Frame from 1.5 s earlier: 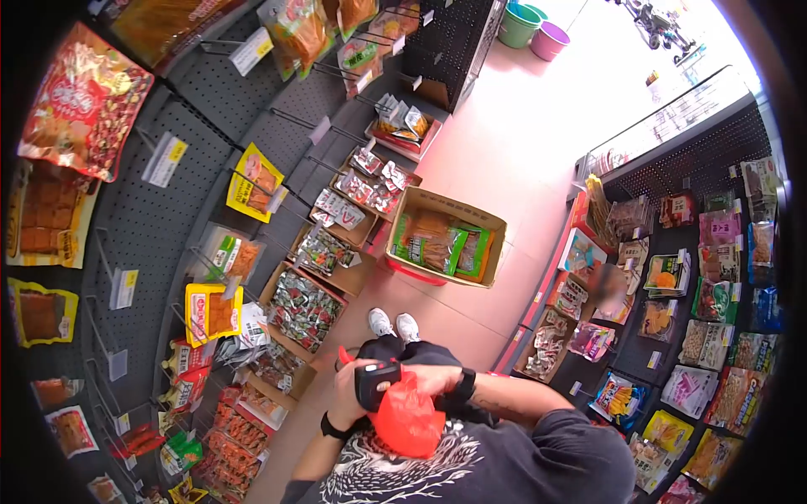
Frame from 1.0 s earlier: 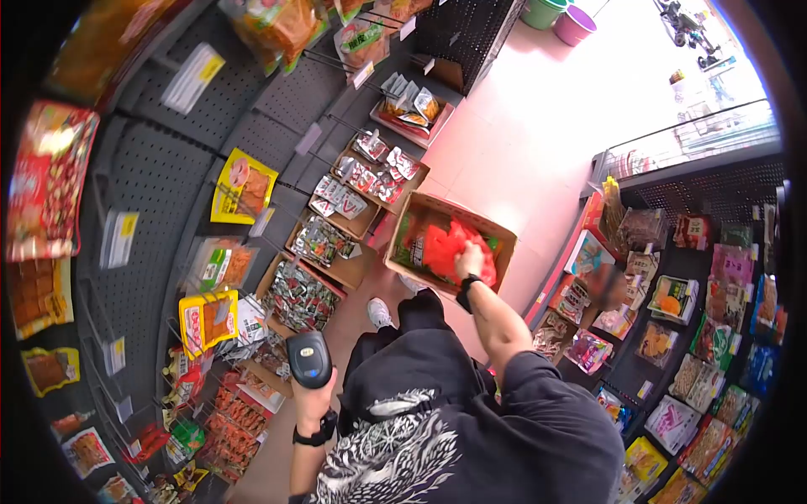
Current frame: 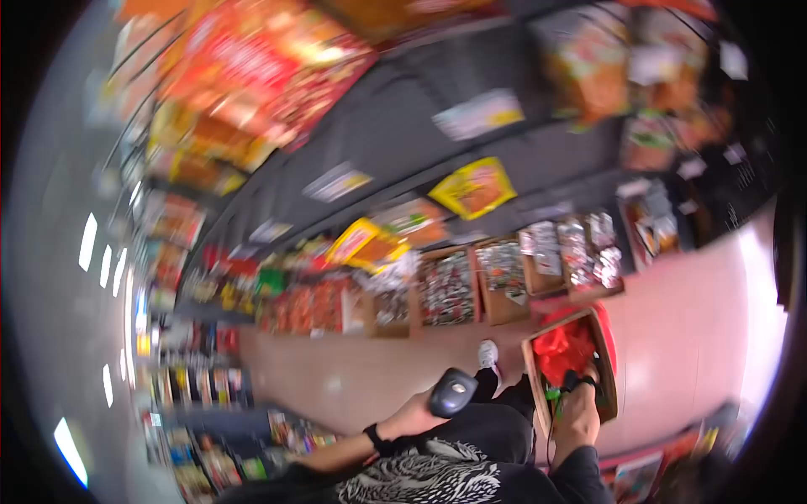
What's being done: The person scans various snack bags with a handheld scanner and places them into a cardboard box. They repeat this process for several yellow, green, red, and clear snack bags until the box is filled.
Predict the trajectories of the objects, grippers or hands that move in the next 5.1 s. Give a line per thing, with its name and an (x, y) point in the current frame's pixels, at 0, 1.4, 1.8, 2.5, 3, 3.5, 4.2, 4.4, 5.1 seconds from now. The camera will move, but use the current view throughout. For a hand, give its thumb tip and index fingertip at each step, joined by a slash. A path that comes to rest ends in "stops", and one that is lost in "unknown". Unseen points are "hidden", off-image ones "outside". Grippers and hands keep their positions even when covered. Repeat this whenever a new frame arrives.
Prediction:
black handheld barcode scanner: (451, 393) (262, 339) (255, 347) (265, 368) (263, 353) (265, 350) (271, 351) (280, 352) (383, 356)
clear snack bag of orange strips: hidden (250, 347) (247, 357) (272, 338) (256, 348) (284, 292) (290, 234) (303, 200) (297, 197)
left hand: (454, 418)/(454, 391) (270, 354)/(270, 343) (262, 358)/(260, 346) (266, 389)/(271, 382) (269, 375)/(270, 357) (272, 367)/(272, 356) (279, 369)/(278, 363) (286, 370)/(287, 362) (383, 380)/(387, 378)
right hand: (591, 356)/(591, 355) (269, 363)/(278, 346) (270, 373)/(274, 341) (294, 359)/(295, 342) (276, 370)/(280, 352) (295, 304)/(305, 293) (290, 242)/(303, 230) (312, 216)/(321, 198) (570, 407)/(578, 406)

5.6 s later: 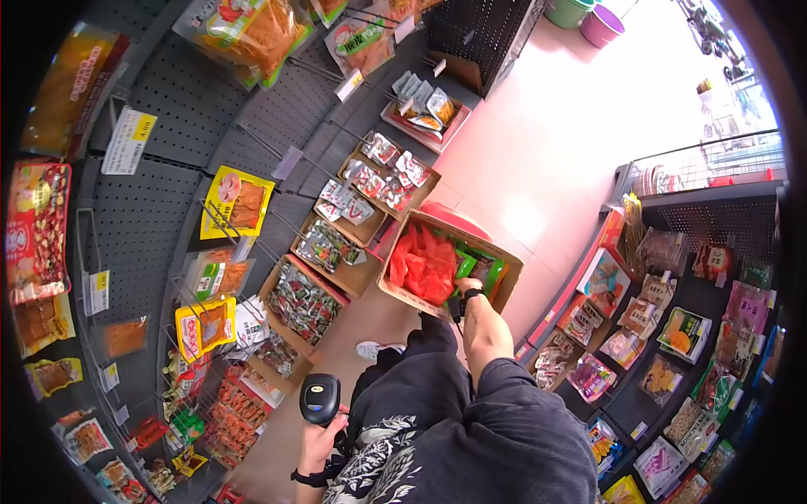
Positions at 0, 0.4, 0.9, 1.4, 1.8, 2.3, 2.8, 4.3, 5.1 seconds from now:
black handheld barcode scanner: (319, 399) (326, 384) (259, 434) (237, 489) (255, 501) (255, 495) (255, 496) (217, 483) (234, 473)
green Niqiuyu snack bag: (477, 267) (477, 290) (294, 337) (214, 428) (217, 435) (217, 414) (219, 418) (207, 459) (202, 384)
left hand: (343, 417)/(343, 410) (349, 404)/(348, 396) (288, 454)/(270, 432) (253, 499)/(237, 488) outside outside/(271, 502) outside/(270, 503) (217, 489)/(208, 466) (246, 479)/(242, 471)
right hand: (452, 280)/(459, 285) (495, 290)/(501, 294) (384, 379)/(371, 345) (236, 441)/(238, 450) (234, 446)/(242, 453) (240, 431)/(241, 435) (241, 434)/(245, 439) (245, 460)/(232, 442) (213, 391)/(207, 379)

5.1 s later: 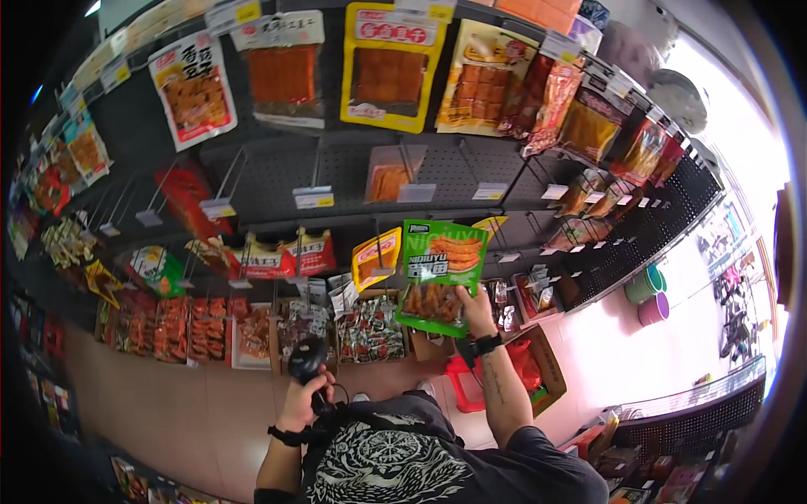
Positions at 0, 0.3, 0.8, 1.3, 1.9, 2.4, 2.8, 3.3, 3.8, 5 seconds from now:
black handheld barcode scanner: (308, 360) (345, 357) (413, 346) (439, 338) (467, 345) (485, 341) (471, 349) (479, 346) (456, 311) (298, 369)
green Niqiuyu snack bag: (440, 276) (465, 244) (466, 234) (451, 194) (449, 181) stops
green Niqiuyu snack bag: hidden hidden hidden hidden (564, 364) (564, 364) (549, 373) (595, 350) (540, 281) (348, 307)
left hand: (323, 378)/(322, 368) (362, 379)/(361, 367) (430, 364)/(431, 363) (455, 354)/(454, 354) (475, 362)/(472, 362) (492, 359)/(488, 360) (480, 367)/(474, 362) (487, 363)/(483, 361) (479, 328)/(472, 316) (309, 394)/(310, 377)
right hand: (456, 287)/(455, 278) (484, 254)/(481, 248) (493, 239)/(489, 235) (474, 202)/(477, 198) (529, 383)/(528, 383) (517, 373)/(516, 372) (524, 393)/(531, 401) (581, 381)/(582, 381) (520, 358)/(522, 350) (387, 326)/(388, 309)

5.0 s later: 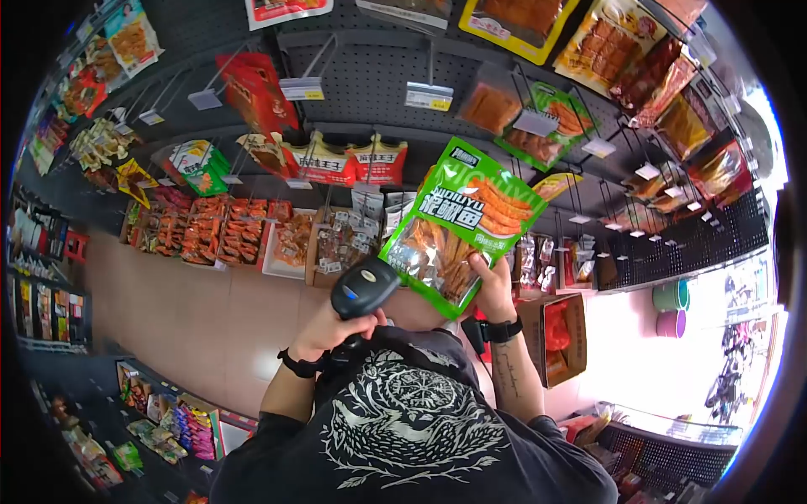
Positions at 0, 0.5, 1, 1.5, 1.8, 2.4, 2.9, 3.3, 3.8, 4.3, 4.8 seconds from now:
black handheld barcode scanner: (364, 289) (368, 287) (439, 320) (464, 324) (453, 281) (502, 300) (504, 303) stops
green Niqiuyu snack bag: (463, 227) (501, 250) (545, 292) (562, 285) (560, 240) (597, 184) (604, 189) (600, 196) (598, 183) (590, 184) (574, 172)
left hand: (372, 320)/(377, 300) (380, 323)/(384, 306) (426, 357)/(436, 350) (453, 361)/(452, 362) (458, 315)/(463, 300) (512, 322)/(511, 324) (516, 327)/(510, 318) (517, 328)/(514, 322) (521, 329)/(518, 329) stops
right hand: (471, 257)/(473, 238) (514, 276)/(507, 255) (512, 281)/(494, 259) (529, 282)/(510, 261) (557, 250)/(550, 244) (581, 192)/(588, 187) (584, 199)/(588, 195) (579, 207)/(584, 200) (584, 194)/(589, 191) (584, 194)/(592, 189) (577, 181)/(585, 178)

